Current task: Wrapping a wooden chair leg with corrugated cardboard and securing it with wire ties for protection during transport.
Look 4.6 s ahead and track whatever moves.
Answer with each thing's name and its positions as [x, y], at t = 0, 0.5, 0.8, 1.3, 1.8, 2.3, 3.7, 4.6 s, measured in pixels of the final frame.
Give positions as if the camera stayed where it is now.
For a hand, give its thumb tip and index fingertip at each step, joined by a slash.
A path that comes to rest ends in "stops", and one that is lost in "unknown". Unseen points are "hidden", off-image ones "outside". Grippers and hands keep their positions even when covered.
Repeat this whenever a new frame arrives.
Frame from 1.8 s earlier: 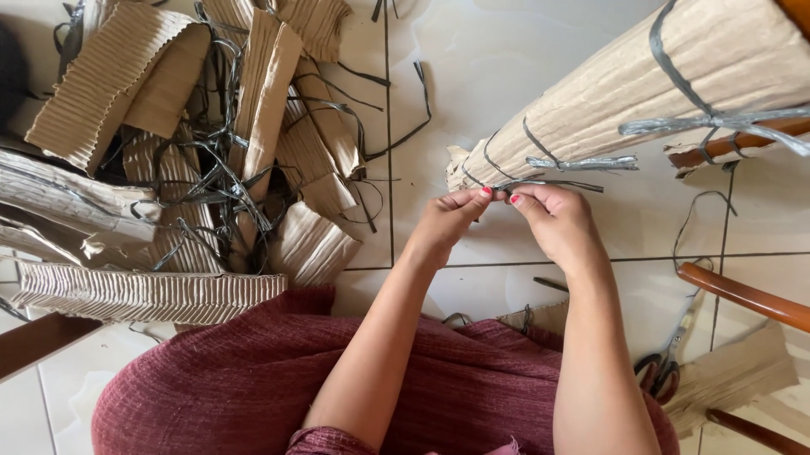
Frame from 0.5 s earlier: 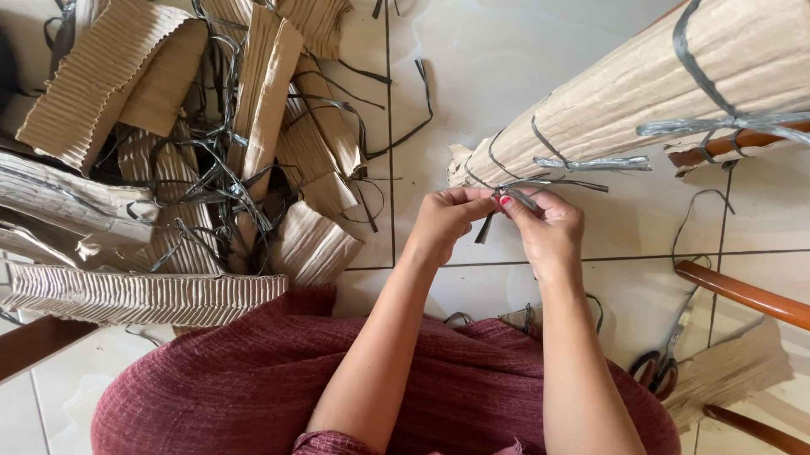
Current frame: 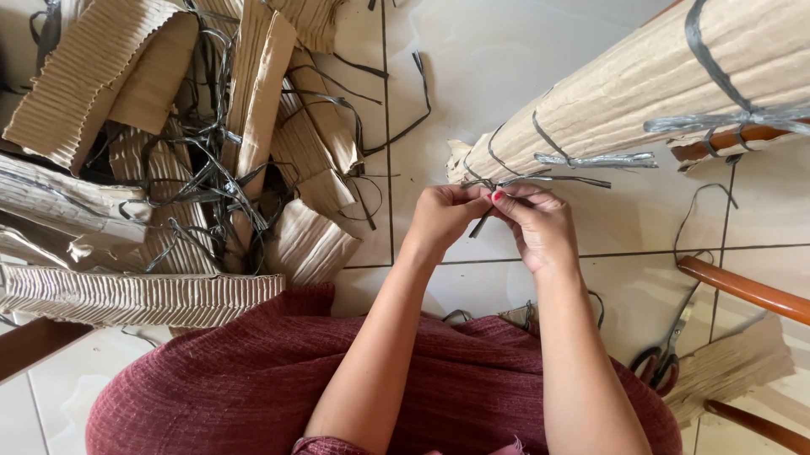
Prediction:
gray plastic tie string: [491, 192] [493, 192] [495, 190] [493, 189] [493, 190] [497, 192] [499, 184] [508, 192]
left hand: [490, 201]/[491, 196] [490, 202]/[491, 198] [493, 199]/[491, 196] [489, 199]/[487, 197] [487, 198]/[486, 196] [493, 199]/[488, 190] [480, 190]/[482, 186] [474, 223]/[491, 173]
right hand: [494, 195]/[505, 189] [499, 192]/[512, 183] [501, 192]/[513, 185] [495, 194]/[501, 187] [497, 189]/[508, 186] [493, 194]/[509, 185] [522, 181]/[524, 179] [488, 194]/[559, 158]

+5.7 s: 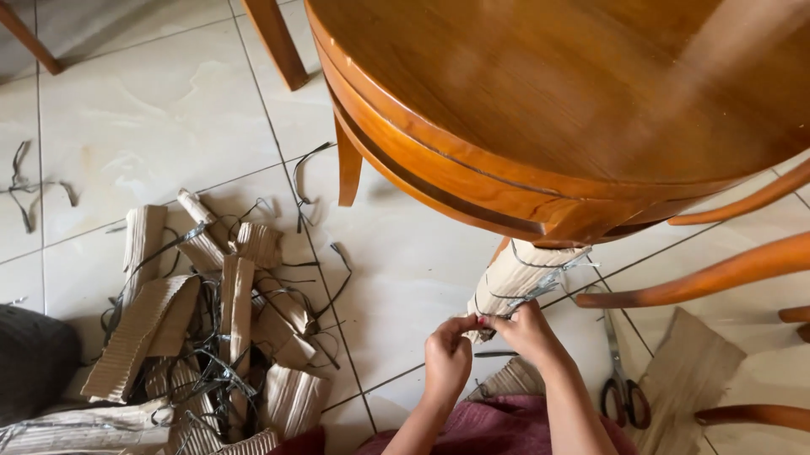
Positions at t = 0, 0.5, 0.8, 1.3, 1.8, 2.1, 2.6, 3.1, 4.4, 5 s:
round wooden table: [557, 107] [557, 107] [557, 107] [568, 119] [517, 117] [470, 121] [424, 146] [505, 126] [540, 124] [500, 163]
gray plastic tie string: [483, 318] [505, 336] hidden hidden hidden hidden hidden hidden hidden hidden
left hand: [462, 345]/[476, 320] [488, 360]/[492, 338] [422, 288]/[438, 273] [366, 203]/[381, 187] [367, 239]/[376, 229] [369, 279]/[370, 257] [421, 320]/[401, 288] [340, 268]/[364, 257] [570, 305]/[559, 264] [498, 399]/[511, 358]
right hand: [487, 321]/[493, 312] [502, 339]/[502, 313] [483, 330]/[524, 288] [491, 287]/[529, 275] [499, 283]/[527, 270] [504, 283]/[529, 263] [518, 269]/[532, 256] [506, 341]/[524, 344] [677, 293]/[729, 244] [484, 344]/[528, 305]

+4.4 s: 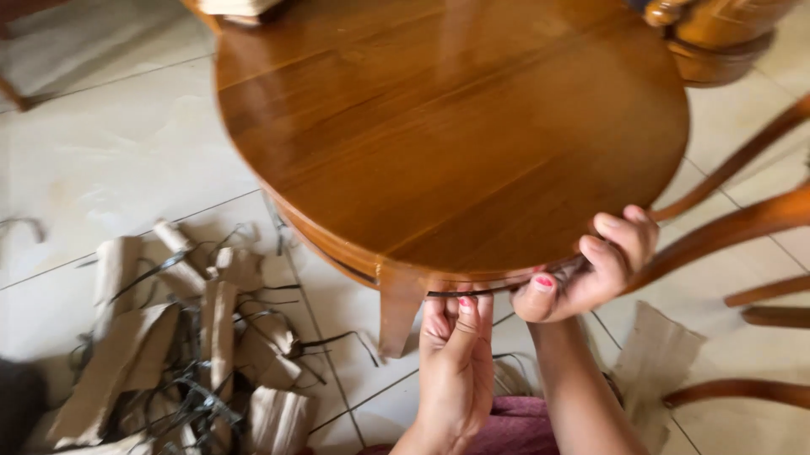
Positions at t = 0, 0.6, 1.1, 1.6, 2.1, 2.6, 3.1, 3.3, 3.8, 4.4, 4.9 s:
round wooden table: [453, 136] [438, 167] stops
wide corrugated cardboard strip: [281, 421] [281, 421] [281, 421] [247, 378] [255, 354] [258, 340] [341, 348] [345, 349] [332, 352] [338, 354] [353, 362]
left hand: [470, 303]/[465, 265] [433, 394]/[444, 355] outside unknown
right hand: [547, 285]/[584, 239] [429, 343]/[470, 304] [354, 398]/[351, 393] [295, 380]/[301, 349] [311, 336]/[315, 324] [382, 336]/[373, 327] [374, 361]/[368, 325] [365, 339]/[364, 334] [386, 353]/[379, 324] [393, 342]/[401, 336] [379, 359]/[378, 351]

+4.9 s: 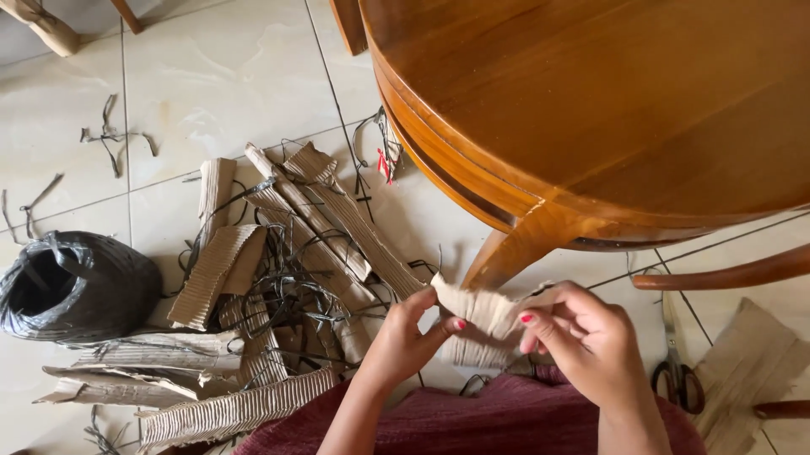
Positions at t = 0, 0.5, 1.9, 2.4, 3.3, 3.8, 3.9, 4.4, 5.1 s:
wide corrugated cardboard strip: [487, 318] [497, 315] [486, 280] [486, 280] [486, 280] [486, 280] [486, 280] [490, 307] [513, 266]
dark gray plastic tie string: hidden hidden [400, 338] [401, 347] [434, 336] [483, 352] [503, 342] [533, 275] [533, 261]
left hand: [463, 324]/[454, 302] [469, 310]/[456, 272] [522, 424]/[516, 437] [499, 443]/[488, 427] [404, 330]/[395, 310] [470, 356]/[481, 339] [478, 354]/[486, 343] [472, 287]/[450, 256] [515, 254]/[477, 223]
right hand: [526, 319]/[525, 311] [549, 292]/[556, 287] [407, 352]/[397, 341] [406, 354]/[399, 348] [445, 331]/[425, 324] [502, 364]/[485, 339] [533, 354]/[518, 342] [602, 292]/[587, 269] [543, 255]/[577, 236]

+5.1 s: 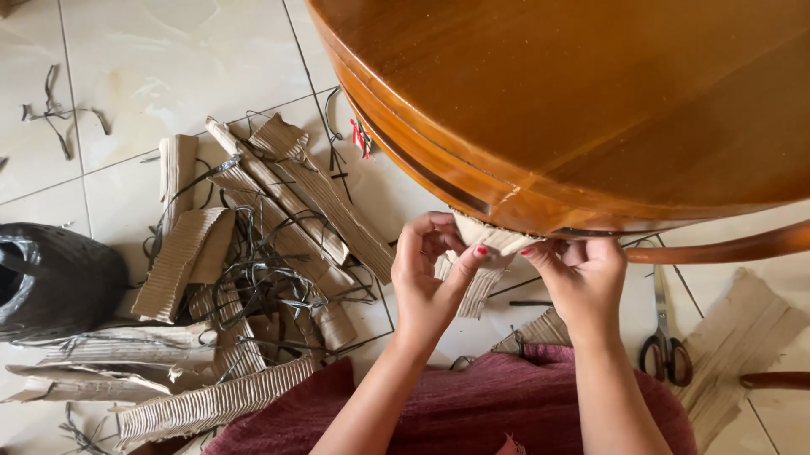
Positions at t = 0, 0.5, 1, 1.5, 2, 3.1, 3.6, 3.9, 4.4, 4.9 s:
wide corrugated cardboard strip: [487, 257] [481, 251] [490, 254] [490, 263] [497, 257] [478, 235] stops
dark gray plastic tie string: [506, 252] [531, 246] [537, 239] [537, 251] [475, 250] [514, 263] [519, 267] [521, 257] [506, 260] [513, 261]
left hand: [485, 247]/[444, 214] [502, 261]/[468, 221] [493, 256]/[462, 236] [494, 260]/[465, 205] [481, 259]/[463, 244] [493, 293]/[509, 287] [492, 261]/[490, 254] [496, 263]/[495, 243] [494, 260]/[506, 264] [507, 272]/[504, 252]
right hand: [519, 243]/[554, 222] [577, 249]/[579, 241] [596, 236]/[595, 232] [592, 238]/[601, 223] [550, 284]/[543, 268] [504, 271]/[504, 271] [563, 285]/[589, 248] [550, 272]/[545, 252] [503, 255]/[506, 275] [495, 298]/[504, 306]

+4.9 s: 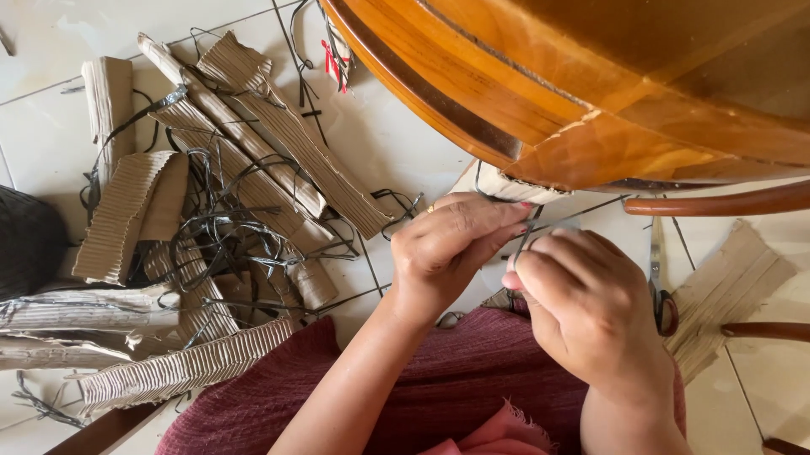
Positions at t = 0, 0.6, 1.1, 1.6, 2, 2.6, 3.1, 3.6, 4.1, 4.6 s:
dark gray plastic tie string: [529, 222] [521, 219] [504, 199] [525, 216] [526, 223] [533, 226] [529, 228] [519, 207] [538, 213] [560, 215]
left hand: [520, 234]/[520, 212] [530, 240]/[531, 225] [506, 220]/[473, 182] [504, 242]/[507, 233] [516, 245]/[514, 228] [500, 240]/[496, 258] [477, 222]/[487, 255] [453, 208]/[471, 232] [522, 232]/[523, 216] [542, 223]/[546, 211]
right hand: [506, 265]/[518, 275] [530, 236]/[545, 227] [528, 215]/[523, 216] [538, 237]/[537, 227] [538, 236]/[537, 226] [546, 223]/[569, 226] [551, 245]/[568, 266] [552, 192]/[572, 207] [541, 199]/[569, 213] [545, 209]/[570, 211]

